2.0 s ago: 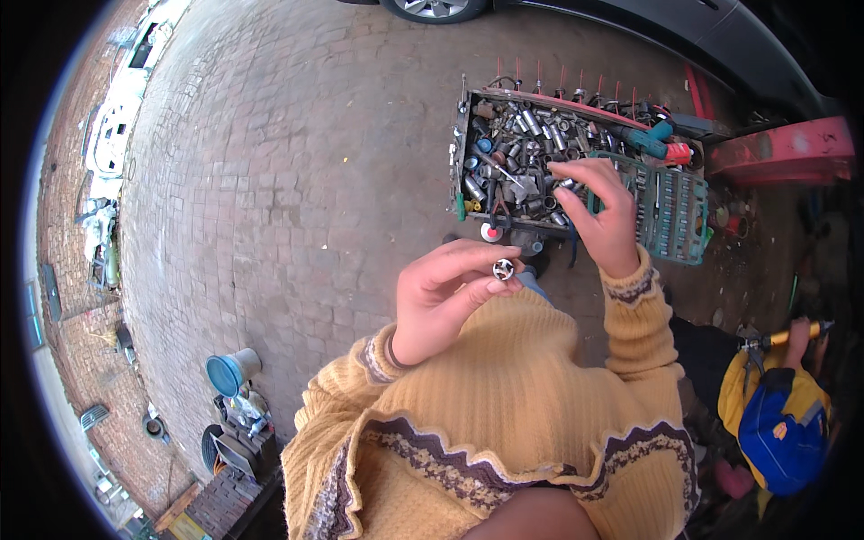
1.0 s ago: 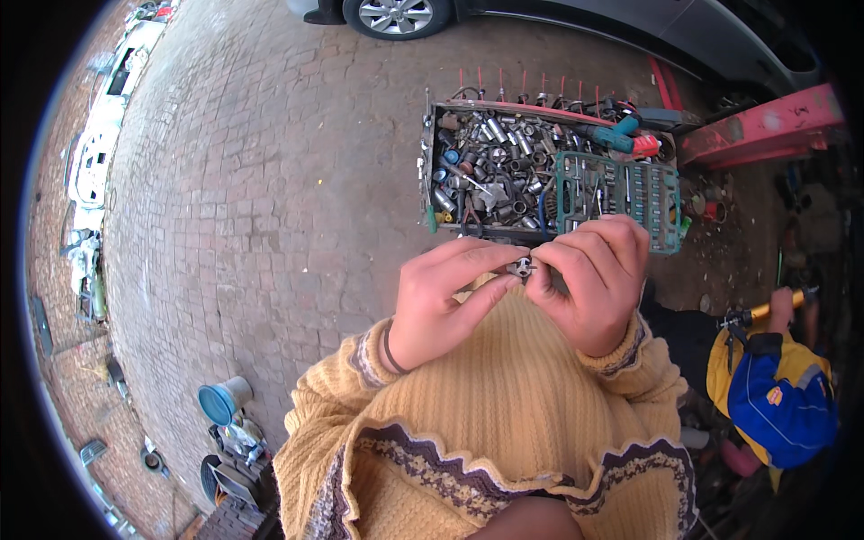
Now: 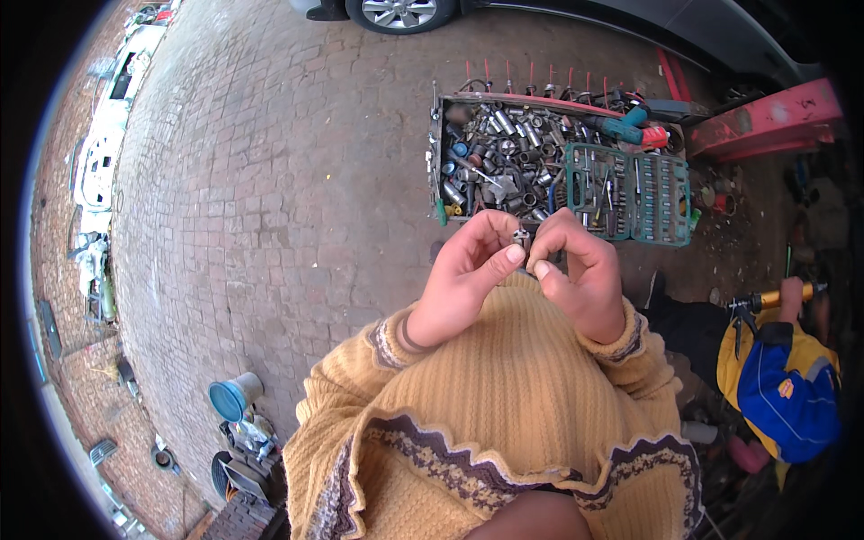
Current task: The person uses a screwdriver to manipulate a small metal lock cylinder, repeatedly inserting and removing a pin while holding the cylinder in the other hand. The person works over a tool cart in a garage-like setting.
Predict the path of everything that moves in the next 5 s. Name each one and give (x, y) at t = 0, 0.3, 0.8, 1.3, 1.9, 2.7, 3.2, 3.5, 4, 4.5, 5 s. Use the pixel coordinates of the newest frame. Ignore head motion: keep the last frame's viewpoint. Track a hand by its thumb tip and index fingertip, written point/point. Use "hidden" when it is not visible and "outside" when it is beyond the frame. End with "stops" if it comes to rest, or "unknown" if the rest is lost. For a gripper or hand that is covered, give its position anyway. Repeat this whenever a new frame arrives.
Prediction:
small metal cylinder: (521, 238) (510, 245) (529, 263) (515, 236) (520, 249) (496, 228) (500, 232) (511, 240) (508, 248) stops
left hand: (517, 247)/(521, 235) (506, 248)/(512, 231) (523, 271)/(531, 251) (508, 247)/(525, 227) (516, 267)/(519, 236) (498, 239)/(494, 230) (506, 241)/(499, 225) (517, 256)/(507, 236) (506, 254)/(507, 239) (506, 256)/(512, 235) (516, 273)/(522, 244)
right hand: (539, 267)/(543, 264) (537, 270)/(543, 266) (571, 258)/(568, 263) (574, 238)/(581, 218) (551, 263)/(545, 237) (525, 255)/(529, 252) (515, 273)/(523, 271) (536, 263)/(534, 257) (537, 263)/(540, 259) (532, 265)/(538, 259) (539, 262)/(550, 255)

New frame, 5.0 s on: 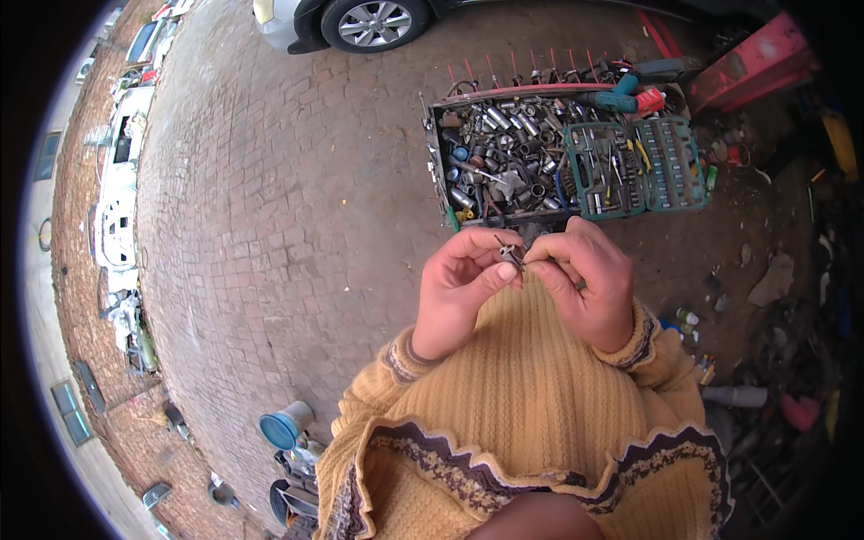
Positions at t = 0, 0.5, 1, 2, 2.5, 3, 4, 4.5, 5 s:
small metal cylinder: (509, 254) (499, 249) (501, 239) (528, 251) (512, 254) (517, 255) (530, 276) (527, 263) (529, 260)
left hand: (516, 273)/(518, 243) (495, 263)/(507, 237) (490, 249)/(502, 223) (514, 257)/(534, 227) (492, 257)/(515, 241) (508, 271)/(504, 238) (521, 288)/(527, 258) (518, 280)/(508, 236) (518, 282)/(518, 249)
right hand: (535, 259)/(543, 251) (601, 194)/(600, 192) (629, 170)/(628, 171) (596, 205)/(594, 180) (533, 268)/(533, 251) (538, 266)/(537, 251) (538, 271)/(529, 240) (541, 273)/(531, 237) (535, 267)/(543, 236)

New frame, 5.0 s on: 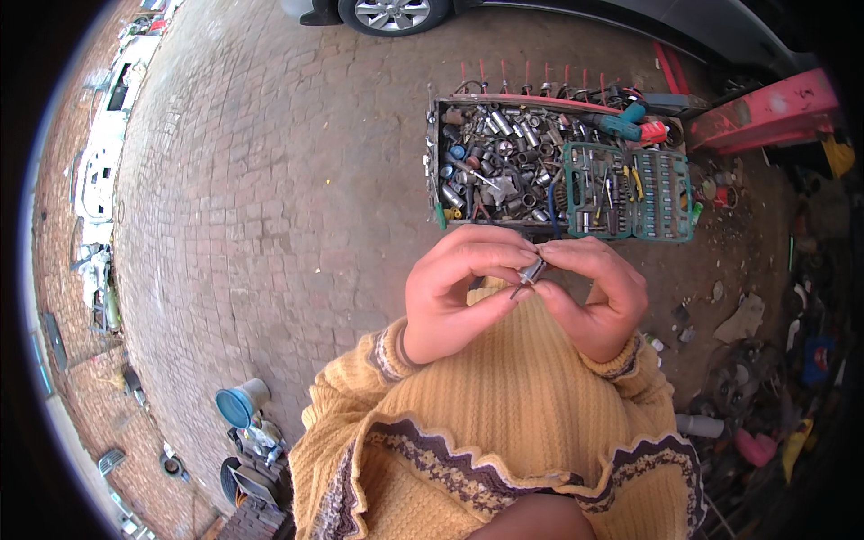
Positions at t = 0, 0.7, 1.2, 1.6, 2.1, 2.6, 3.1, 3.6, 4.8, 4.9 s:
small metal cylinder: (532, 271) (513, 253) (520, 245) (523, 252) (525, 251) (528, 254) (534, 254) (536, 247) stops
black and yellow screwdriver: hidden hidden (595, 212) (614, 203) (657, 273) (621, 295) (615, 284) (622, 277) (631, 287) (629, 287)
left hand: (516, 291)/(524, 260) (509, 275)/(510, 240) (517, 265)/(518, 232) (517, 267)/(518, 238) (514, 269)/(521, 239) (517, 273)/(524, 240) (520, 268)/(529, 240) (522, 266)/(528, 238) (520, 260)/(528, 229) (520, 261)/(528, 230)
right hand: (536, 279)/(551, 250) (545, 261)/(558, 237) (586, 215)/(597, 213) (609, 209)/(613, 208) (671, 281)/(660, 258) (650, 306)/(624, 284) (644, 287)/(616, 281) (648, 283)/(625, 271) (654, 301)/(642, 275) (652, 300)/(640, 274)

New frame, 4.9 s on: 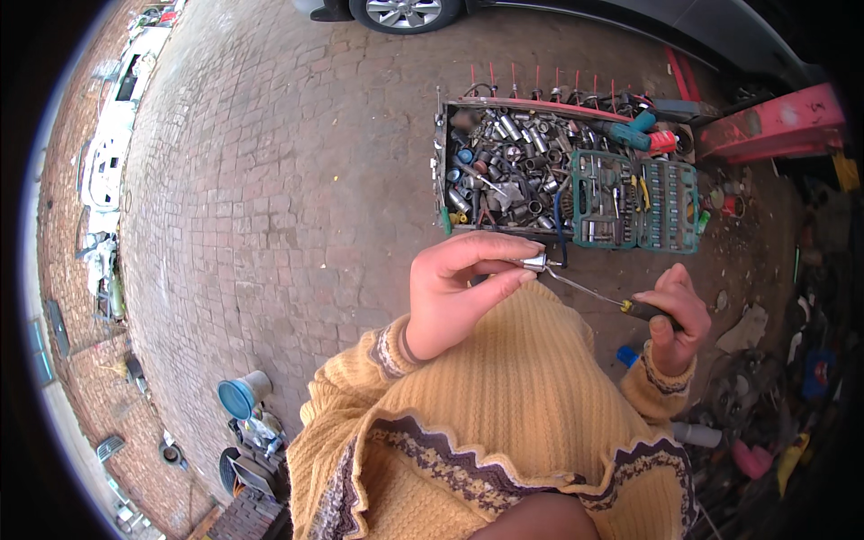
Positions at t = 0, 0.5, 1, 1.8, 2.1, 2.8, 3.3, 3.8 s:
small metal cylinder: (533, 261) (536, 264) (534, 260) (537, 264) (530, 253) (532, 234) (527, 246) (529, 249)
black and yellow screwdriver: (628, 306) (628, 303) (615, 291) (595, 290) (578, 292) (568, 283) (636, 278) (615, 219)
left hand: (520, 277)/(529, 247) (520, 282)/(530, 257) (518, 279)/(525, 253) (522, 278)/(530, 253) (515, 275)/(521, 245) (524, 254)/(527, 223) (518, 258)/(518, 235) (523, 264)/(524, 241)
right hand: (649, 322)/(640, 293) (650, 316)/(636, 291) (639, 300)/(618, 288) (618, 290)/(591, 287) (594, 288)/(566, 300) (585, 291)/(555, 284) (629, 277)/(610, 282) (611, 225)/(614, 215)

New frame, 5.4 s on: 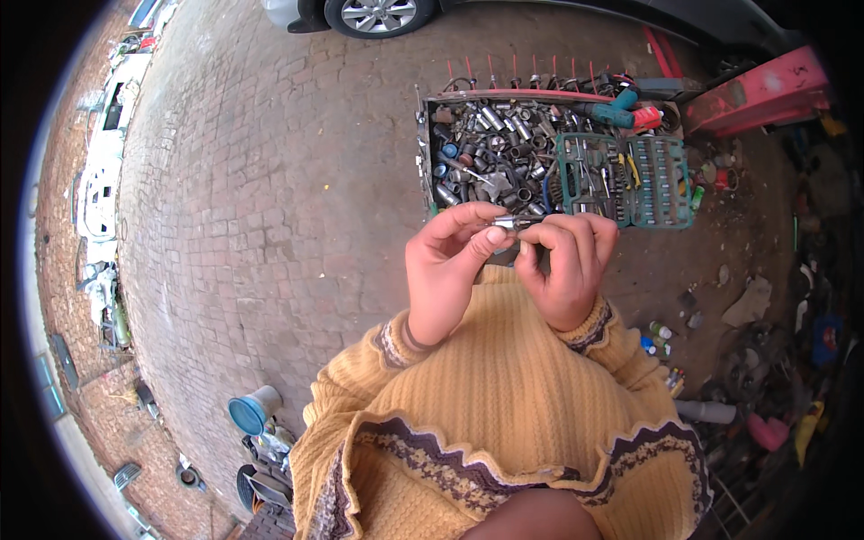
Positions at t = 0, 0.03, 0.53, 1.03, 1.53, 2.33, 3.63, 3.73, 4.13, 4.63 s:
small metal cylinder: (505, 223) (503, 220) (512, 243) (524, 248) (504, 216) (510, 229) (477, 214) (485, 221) (501, 237) (497, 224)
thin metal wire pin: hidden hidden hidden hidden (526, 231) (533, 235) hidden hidden (514, 245) (527, 232)
left hand: (499, 236)/(498, 214) (496, 232)/(496, 213) (517, 255)/(526, 227) (512, 256)/(536, 215) (493, 214)/(515, 203) (516, 248)/(519, 229) (484, 229)/(480, 203) (487, 235)/(484, 207) (499, 248)/(491, 223) (492, 234)/(498, 214)
right hand: (527, 241)/(531, 233) (523, 242)/(526, 234) (539, 248)/(525, 244) (555, 241)/(539, 245) (554, 246)/(541, 246) (573, 244)/(556, 241) (595, 252)/(584, 233) (603, 239)/(606, 190) (530, 248)/(533, 241) (543, 237)/(547, 234)

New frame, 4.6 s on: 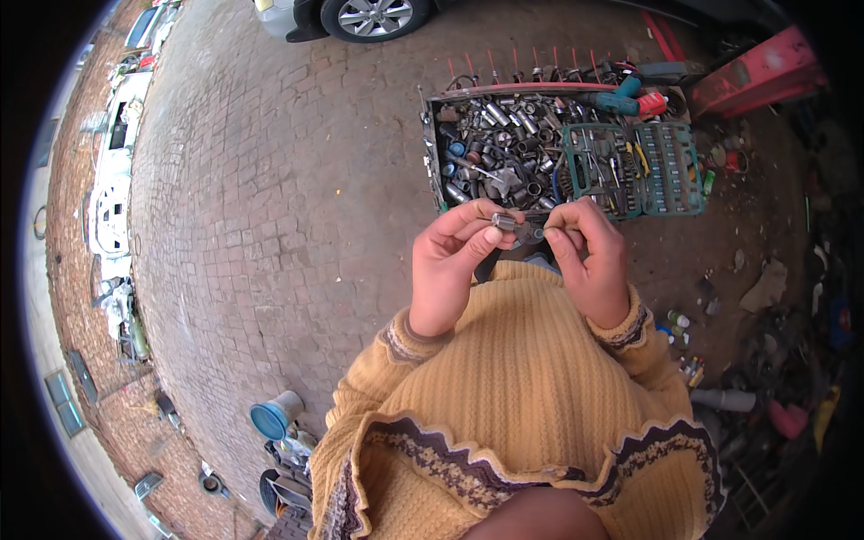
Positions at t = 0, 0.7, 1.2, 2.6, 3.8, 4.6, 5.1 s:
small metal cylinder: (504, 221) (515, 240) (511, 217) (534, 194) (512, 229) (488, 239) (507, 264)
thin metal wire pin: (535, 228) (557, 220) (536, 265) (564, 215) hidden (518, 264) (543, 230)
left hand: (499, 232)/(504, 212) (509, 247)/(517, 230) (504, 226)/(504, 204) (497, 204)/(534, 182) (513, 247)/(512, 214) (504, 260)/(484, 221) (517, 285)/(511, 252)
right hand: (551, 232)/(555, 229) (580, 204)/(583, 201) (552, 262)/(559, 256) (583, 236)/(578, 221) (531, 227)/(537, 221) (534, 269)/(542, 260) (561, 207)/(572, 197)

